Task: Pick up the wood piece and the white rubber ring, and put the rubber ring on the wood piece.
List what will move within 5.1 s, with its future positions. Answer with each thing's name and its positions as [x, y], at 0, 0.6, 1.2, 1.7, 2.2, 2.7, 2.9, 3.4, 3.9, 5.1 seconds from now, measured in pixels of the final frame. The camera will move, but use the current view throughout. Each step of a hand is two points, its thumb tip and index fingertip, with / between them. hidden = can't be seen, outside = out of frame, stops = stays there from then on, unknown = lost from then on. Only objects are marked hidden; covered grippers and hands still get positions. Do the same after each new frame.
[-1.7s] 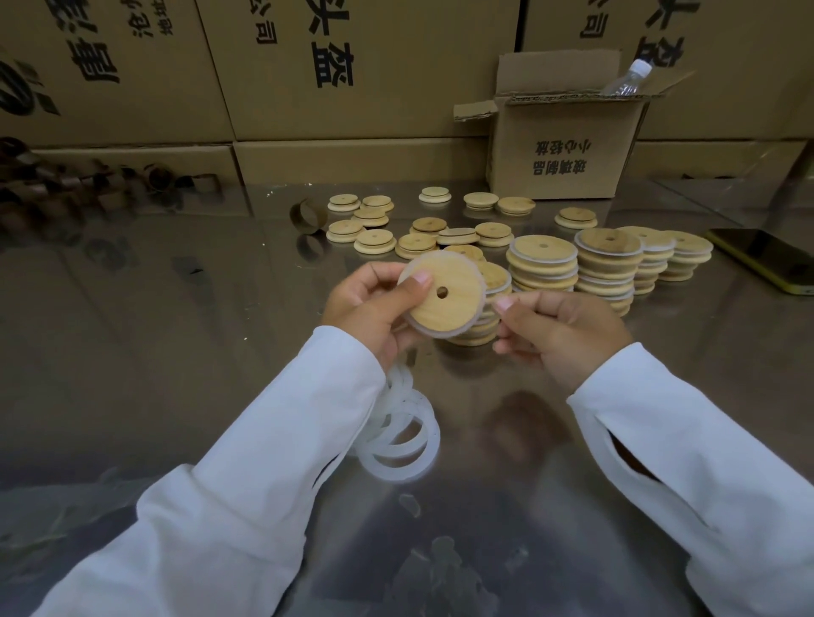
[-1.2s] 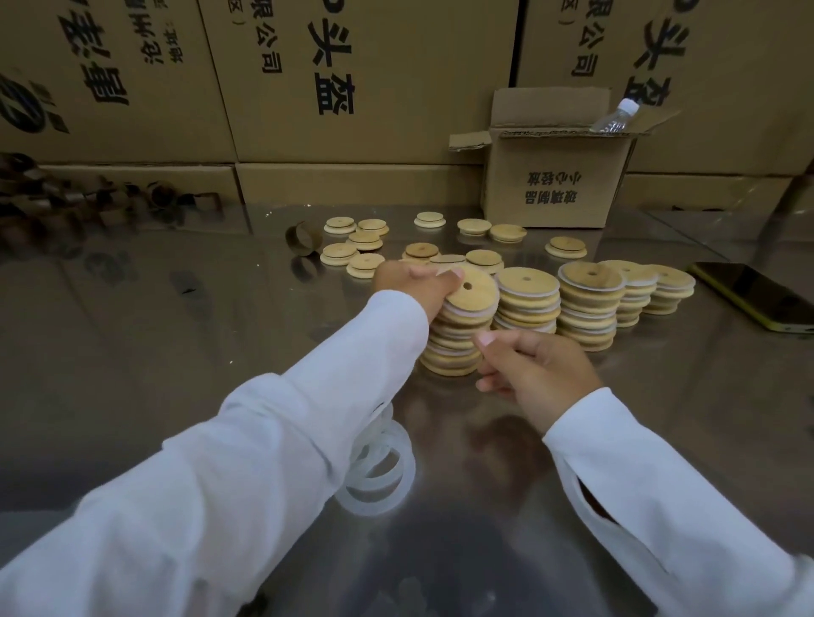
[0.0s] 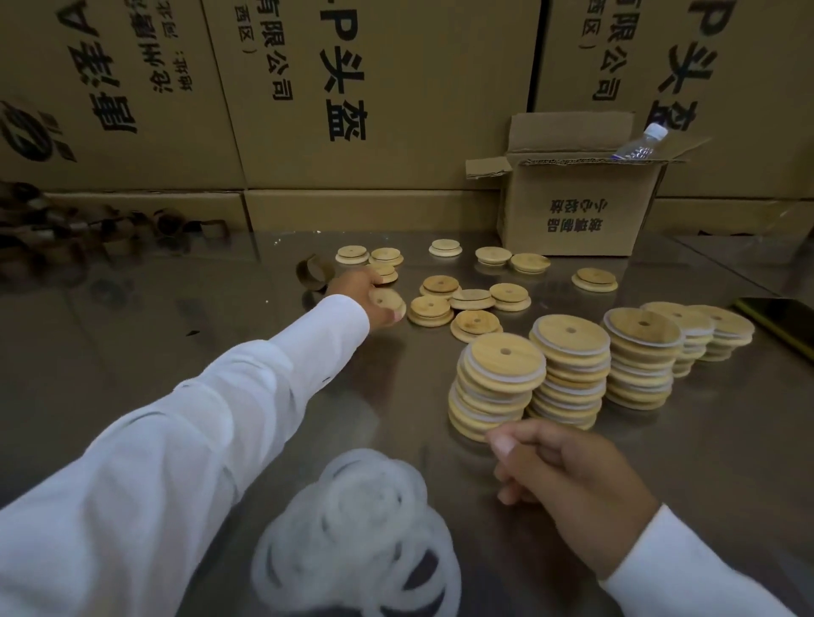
round wooden lid: [385, 305] [452, 439] [385, 396] [380, 388] [403, 421] [427, 441] [435, 451] [435, 447] [422, 434] [428, 464]
white rubber ring: hidden hidden hidden [366, 498] [425, 422] [430, 434] [436, 445] [437, 439] [424, 429] [431, 465]
left hand: [400, 302]/[383, 280] [478, 488]/[490, 383] [369, 371]/[376, 376] [361, 367]/[368, 371] [386, 386]/[402, 396] [407, 411]/[426, 407] [412, 411]/[439, 410] [411, 416]/[431, 413] [393, 404]/[417, 398] [429, 435]/[436, 417]
right hand: [486, 439]/[478, 446] [440, 423]/[438, 410] [411, 488]/[413, 481] [394, 483]/[397, 489] [455, 412]/[454, 428] [453, 416]/[458, 423] [454, 412]/[465, 427] [461, 404]/[463, 420] [453, 402]/[454, 422] [451, 416]/[450, 429]

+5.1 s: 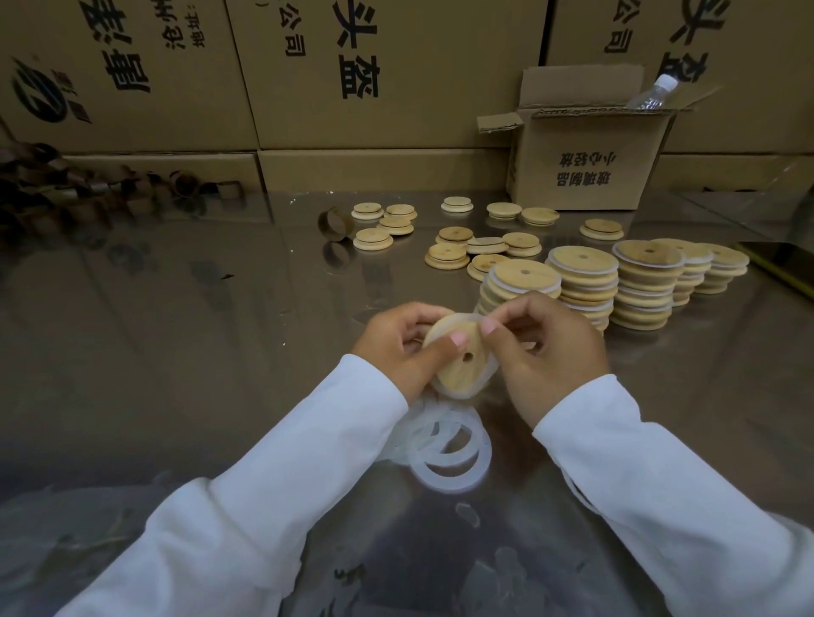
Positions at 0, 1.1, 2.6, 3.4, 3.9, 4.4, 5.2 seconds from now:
round wooden lid: [462, 356] [449, 330] [457, 335] [448, 316] [443, 317] [449, 318] [392, 296]
white rubber ring: [464, 357] [451, 332] [458, 336] [453, 317] [447, 318] [451, 318] [392, 299]
left hand: [461, 335]/[468, 319] [440, 314]/[443, 308] [447, 319]/[447, 315] [428, 301]/[437, 290] [423, 302]/[432, 290] [432, 304]/[436, 292] [375, 281]/[377, 277]
right hand: [481, 318]/[482, 323] [481, 308]/[483, 313] [491, 307]/[496, 318] [489, 299]/[493, 311] [479, 309]/[481, 322] [485, 298]/[485, 316] [476, 306]/[477, 324]

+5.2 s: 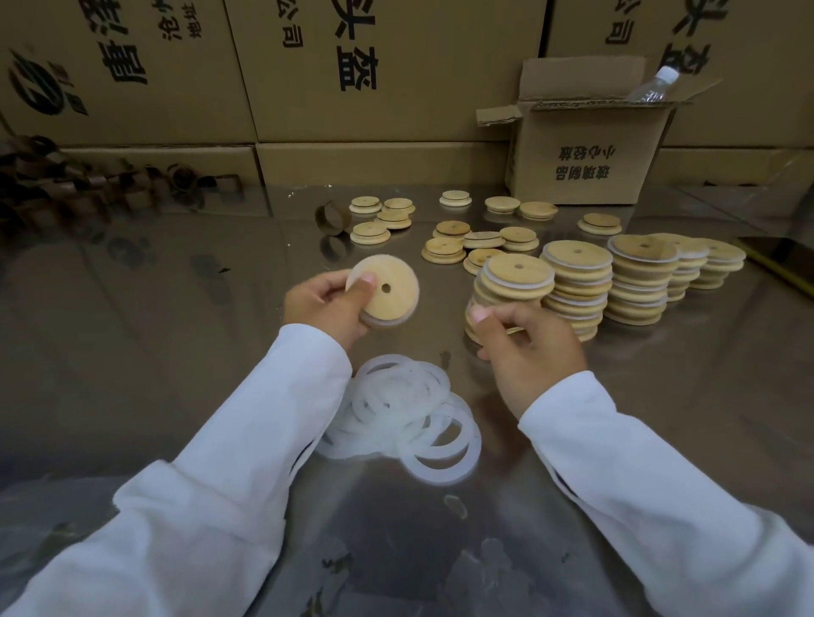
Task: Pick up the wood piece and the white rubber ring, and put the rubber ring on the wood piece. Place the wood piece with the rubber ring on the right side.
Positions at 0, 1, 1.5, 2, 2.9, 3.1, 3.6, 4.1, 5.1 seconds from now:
round wooden lid: [384, 290] [436, 318] stops
round wooden lid: [443, 249] [446, 248] [419, 221] [464, 316] [392, 295] [392, 294] [429, 322] [436, 337] [435, 318]
white rubber ring: [384, 293] [435, 323] [435, 323] [435, 323] [435, 323] [435, 323] hidden hidden hidden
white rubber ring: hidden hidden hidden hidden [402, 389] [414, 375] [442, 330] [443, 330] [439, 314]
left hand: [369, 276]/[371, 271] [457, 234]/[438, 221] [430, 226]/[413, 198] [473, 349]/[467, 277] [358, 271]/[371, 288] [372, 270]/[382, 286] [401, 278]/[420, 304] [424, 306]/[445, 311] [424, 283]/[449, 277]
right hand: [468, 300]/[469, 318] [426, 342]/[426, 350] [445, 326]/[446, 325] [465, 311]/[462, 319] [420, 371]/[427, 371] [435, 350]/[435, 354] [460, 308]/[463, 307] [464, 311]/[461, 314] [472, 295]/[469, 303]

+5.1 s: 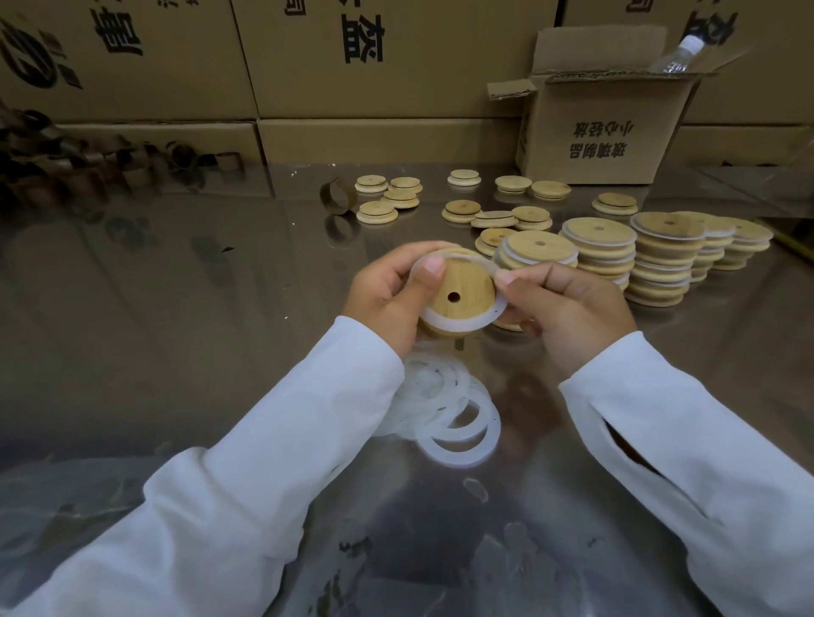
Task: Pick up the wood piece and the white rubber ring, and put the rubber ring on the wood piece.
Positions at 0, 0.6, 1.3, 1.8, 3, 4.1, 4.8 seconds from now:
round wooden lid: [454, 295] [448, 290] [467, 323] [463, 307] [461, 337] [459, 322] [457, 317]
white rubber ring: [458, 291] [450, 286] [465, 321] [465, 307] [461, 337] [461, 325] [460, 317]
left hand: [444, 258]/[469, 251] [429, 255]/[451, 251] [454, 299]/[464, 276] [455, 293]/[459, 259] [463, 300]/[473, 304] [454, 301]/[462, 293] [454, 295]/[461, 283]
right hand: [492, 271]/[490, 280] [481, 283]/[484, 287] [486, 289]/[493, 295] [495, 286]/[500, 300] [484, 298]/[489, 308] [486, 295]/[490, 308] [495, 286]/[492, 297]

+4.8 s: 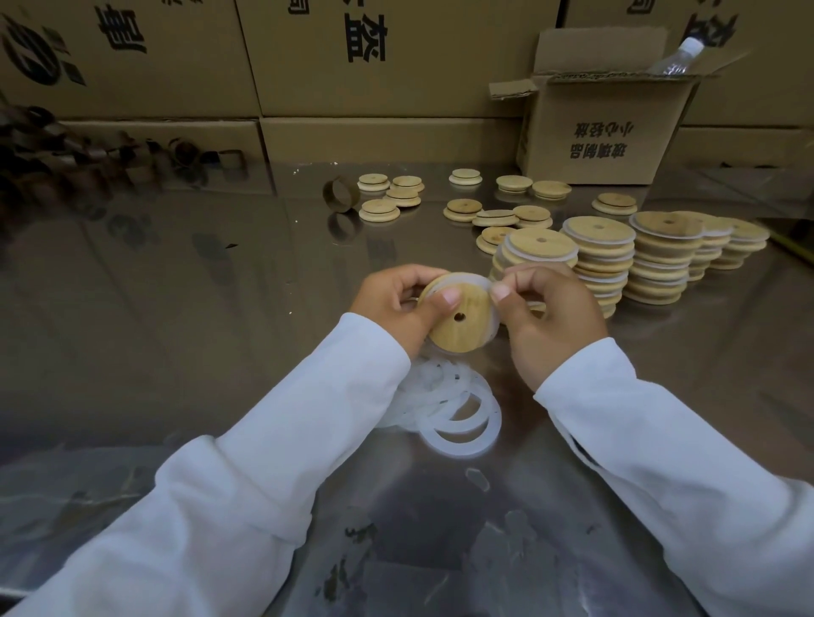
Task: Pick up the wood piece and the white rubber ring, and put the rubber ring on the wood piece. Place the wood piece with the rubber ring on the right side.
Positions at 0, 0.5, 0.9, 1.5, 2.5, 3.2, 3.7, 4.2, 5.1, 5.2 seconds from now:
round wooden lid: [459, 313] [451, 302] [451, 297] [451, 290] [443, 304] [444, 308] [449, 310] [453, 309] [455, 278] [454, 281]
white rubber ring: [462, 313] [457, 304] [457, 298] [456, 292] [447, 307] [448, 311] [452, 311] [455, 309] [454, 282] [453, 285]
left hand: [457, 291]/[463, 280] [449, 279]/[461, 266] [448, 274]/[457, 260] [449, 268]/[453, 249] [436, 279]/[445, 266] [433, 284]/[447, 270] [437, 285]/[452, 273] [441, 286]/[457, 277] [451, 256]/[439, 263] [452, 264]/[440, 273]
right hand: [496, 282]/[493, 293] [496, 283]/[495, 293] [495, 277]/[489, 289] [494, 272]/[492, 278] [473, 311]/[486, 302] [476, 312]/[497, 305] [480, 304]/[510, 299] [485, 307]/[541, 307] [468, 323]/[502, 314] [459, 329]/[489, 320]

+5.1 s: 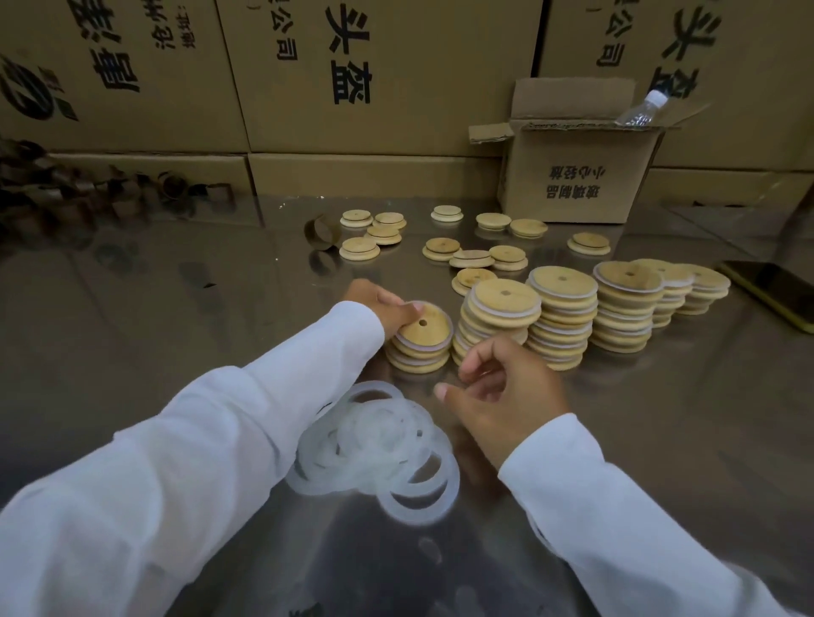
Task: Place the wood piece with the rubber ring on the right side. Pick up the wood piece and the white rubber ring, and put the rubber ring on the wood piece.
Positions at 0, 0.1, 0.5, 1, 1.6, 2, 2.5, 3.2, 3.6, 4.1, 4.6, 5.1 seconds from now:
round wooden lid: [359, 248] [359, 248] [363, 244] [369, 252] [439, 328] [420, 349] [388, 327] [421, 367] [433, 374] [429, 361] [427, 346] [444, 351]
white rubber ring: hidden hidden hidden hidden hidden hidden [377, 425] [427, 363] [436, 366] [433, 354] [431, 342] [445, 341]
left hand: [422, 303]/[411, 309] [423, 310]/[412, 318] [374, 243]/[354, 237] [375, 250]/[368, 242] [467, 361]/[457, 277] [416, 331]/[414, 347] [382, 301]/[389, 320] [419, 343]/[432, 342] [425, 342]/[446, 335] [418, 332]/[434, 334] [412, 319]/[432, 315] [429, 337]/[439, 323]
right hand: [431, 378]/[462, 372] [421, 384]/[449, 378] [432, 376]/[432, 401] [444, 365]/[443, 393] [482, 302]/[455, 315] [440, 334]/[436, 329] [390, 412]/[398, 406] [454, 343]/[449, 344] [449, 333]/[451, 343] [461, 327]/[456, 336] [462, 322]/[459, 331] [476, 328]/[474, 334]

